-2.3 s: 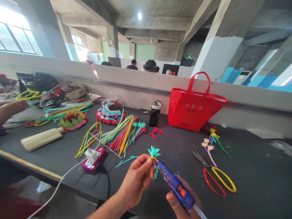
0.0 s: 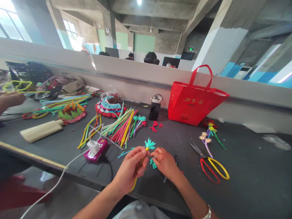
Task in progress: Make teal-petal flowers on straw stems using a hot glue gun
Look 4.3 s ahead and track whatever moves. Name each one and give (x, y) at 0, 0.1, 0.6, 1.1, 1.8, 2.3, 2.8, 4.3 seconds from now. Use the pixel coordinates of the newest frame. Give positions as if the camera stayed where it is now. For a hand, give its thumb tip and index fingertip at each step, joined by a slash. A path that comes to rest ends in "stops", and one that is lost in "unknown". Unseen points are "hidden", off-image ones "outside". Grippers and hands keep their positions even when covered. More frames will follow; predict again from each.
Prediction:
teal flower on yellow stem: (148, 148) (147, 148) (148, 149) (154, 148) (156, 151) (156, 152) (155, 154) (156, 157)
small teal petal: hidden hidden (156, 151) (157, 151) (159, 152) (159, 153) (158, 155) (159, 158)
left hand: (147, 151)/(148, 155) (147, 151)/(147, 155) (148, 151)/(148, 156) (152, 151)/(153, 156) (154, 153)/(154, 158) (155, 154)/(154, 160) (155, 156)/(153, 162) (155, 158)/(153, 166)
right hand: (155, 157)/(152, 158) (153, 157)/(150, 159) (158, 152)/(155, 153) (169, 156)/(164, 157) (165, 154)/(162, 149) (164, 155)/(161, 154) (162, 155)/(160, 155) (163, 158)/(161, 160)

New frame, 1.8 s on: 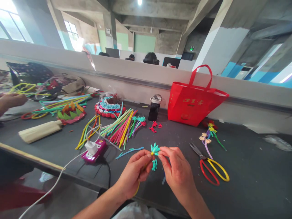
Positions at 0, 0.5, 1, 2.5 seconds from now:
teal flower on yellow stem: (153, 153) (154, 154) (153, 156) (154, 159)
small teal petal: (156, 154) (156, 155) (156, 157) (156, 160)
left hand: (152, 155)/(151, 160) (152, 156)/(152, 162) (152, 158)/(151, 164) (153, 160)/(150, 168)
right hand: (162, 156)/(159, 150) (162, 157)/(159, 156) (160, 157)/(158, 157) (160, 160)/(158, 162)

